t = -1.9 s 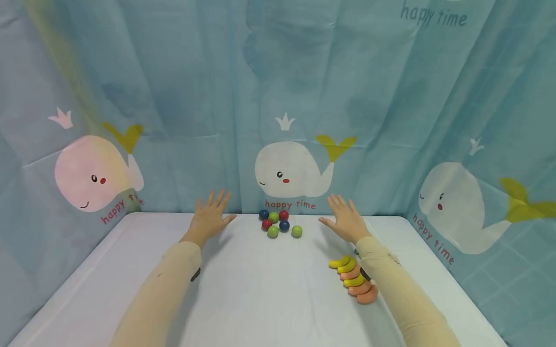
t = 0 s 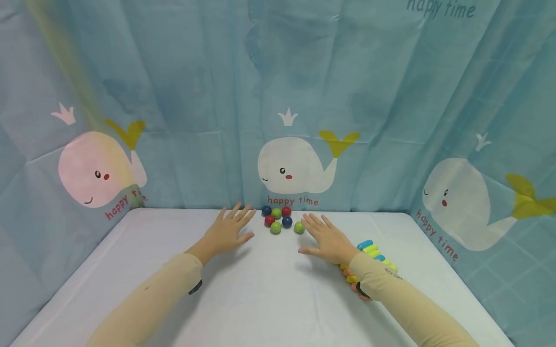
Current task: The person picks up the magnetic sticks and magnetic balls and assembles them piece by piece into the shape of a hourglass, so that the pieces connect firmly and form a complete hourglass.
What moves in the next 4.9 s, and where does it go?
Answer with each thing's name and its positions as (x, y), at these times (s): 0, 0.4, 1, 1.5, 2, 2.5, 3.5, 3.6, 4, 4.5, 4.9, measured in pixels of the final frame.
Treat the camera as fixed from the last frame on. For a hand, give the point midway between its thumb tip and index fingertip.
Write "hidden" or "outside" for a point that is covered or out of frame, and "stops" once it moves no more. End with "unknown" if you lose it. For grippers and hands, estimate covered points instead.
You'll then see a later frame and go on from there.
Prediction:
green magnetic ball: (275, 227) (275, 227) (275, 227) (275, 227) (275, 227) (275, 227) (276, 227) (277, 227) (273, 232) (263, 243) (260, 255)
yellow curved magnetic stick: (342, 260) (342, 260) (342, 260) (342, 260) (342, 260) (342, 260) (340, 258) (339, 259) (331, 257) (320, 257) (299, 257)
left hand: (248, 224) (249, 227) (254, 233) (259, 233) (265, 230) (265, 226) (271, 226) (271, 226) (269, 233) (259, 244) (255, 255)
right hand: (295, 237) (289, 241) (291, 245) (303, 248) (324, 245) (339, 250) (342, 256) (341, 257) (334, 258) (320, 263) (300, 261)

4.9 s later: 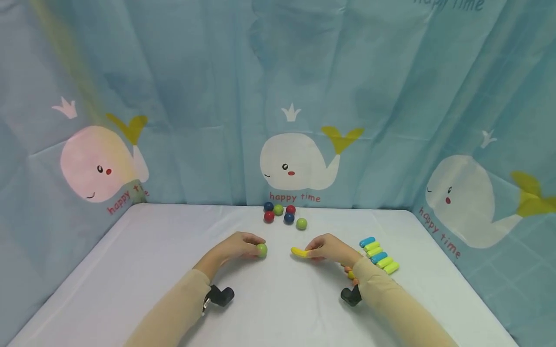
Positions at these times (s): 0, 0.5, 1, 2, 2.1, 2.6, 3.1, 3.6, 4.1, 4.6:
yellow curved magnetic stick: (301, 254) (286, 256) (282, 260) (280, 258) (279, 257) (279, 258) (279, 258) (279, 260) (278, 259) (277, 253)
right hand: (302, 257) (286, 256) (283, 257) (281, 255) (282, 255) (282, 255) (282, 255) (284, 258) (285, 255) (299, 231)

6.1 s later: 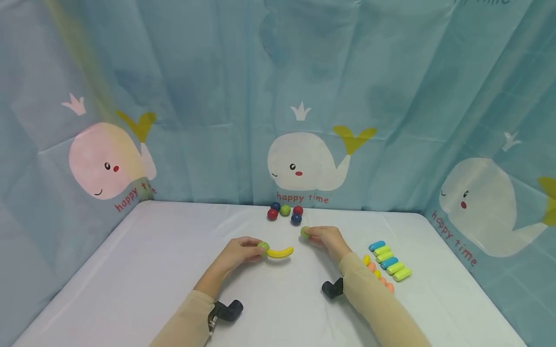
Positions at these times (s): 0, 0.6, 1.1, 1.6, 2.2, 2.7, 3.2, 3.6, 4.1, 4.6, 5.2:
yellow curved magnetic stick: (280, 254) (280, 254) (279, 257) (275, 261) stops
green magnetic ball: (306, 232) (299, 246) (296, 250) (293, 258) (290, 263) stops
yellow curved magnetic stick: (367, 259) (367, 259) (367, 259) (367, 259) (367, 259) (367, 259) (367, 259) (367, 259) (367, 259) (367, 259) (353, 265)
right hand: (302, 232) (296, 244) (292, 247) (289, 257) (286, 261) (287, 261) (287, 261) (289, 260) (336, 249) (361, 252) (357, 260)

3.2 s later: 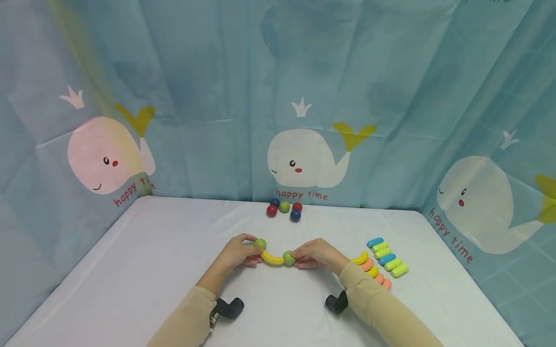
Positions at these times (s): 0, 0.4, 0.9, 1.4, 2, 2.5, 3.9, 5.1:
yellow curved magnetic stick: (272, 259) (272, 260) (272, 260) (272, 260) (272, 260) (272, 260) (272, 261) (260, 250)
green magnetic ball: (289, 258) (289, 258) (289, 259) (289, 258) (289, 258) (289, 258) (289, 260) (275, 256)
yellow curved magnetic stick: (361, 259) (361, 259) (361, 259) (361, 259) (352, 260) (345, 261) (307, 257) (293, 258)
right hand: (286, 257) (288, 256) (335, 245) (360, 249) (355, 256) (349, 262) (307, 253) (295, 254)

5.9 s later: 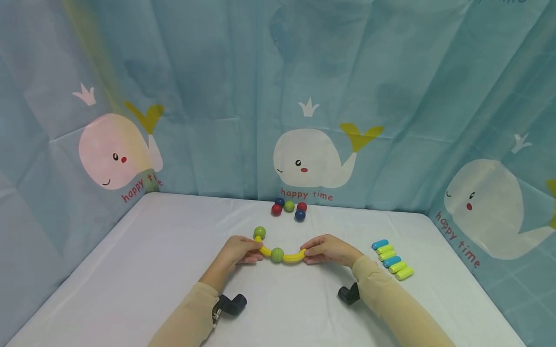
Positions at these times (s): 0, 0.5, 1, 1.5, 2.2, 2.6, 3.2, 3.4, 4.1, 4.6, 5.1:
yellow curved magnetic stick: (295, 257) (294, 257) (295, 258) (294, 258) (294, 258) (294, 259) (294, 261) (293, 264) (289, 263) (286, 263) (284, 264)
dark blue magnetic ball: (300, 215) (300, 215) (300, 215) (300, 216) (300, 221) (308, 240) (310, 252) (307, 253) (306, 254) (303, 256) (301, 257)
right hand: (297, 253) (296, 254) (304, 221) (298, 215) (297, 222) (304, 241) (305, 251) (304, 253) (302, 253) (299, 254) (298, 256)

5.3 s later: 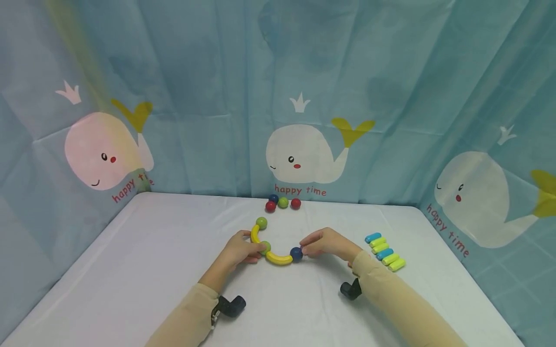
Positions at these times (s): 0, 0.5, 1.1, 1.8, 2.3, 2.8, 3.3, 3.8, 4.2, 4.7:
salmon pink curved magnetic stick: hidden (360, 262) (360, 262) (355, 262) (347, 262) (335, 251) (317, 246) (312, 245) stops
left hand: (252, 241) (251, 241) (251, 241) (251, 241) (251, 242) (251, 242) (251, 242) (251, 242) (251, 242) (247, 228)
right hand: (296, 249) (334, 240) (364, 248) (359, 255) (348, 260) (337, 253) (318, 239) (311, 236) (310, 235) (307, 239)

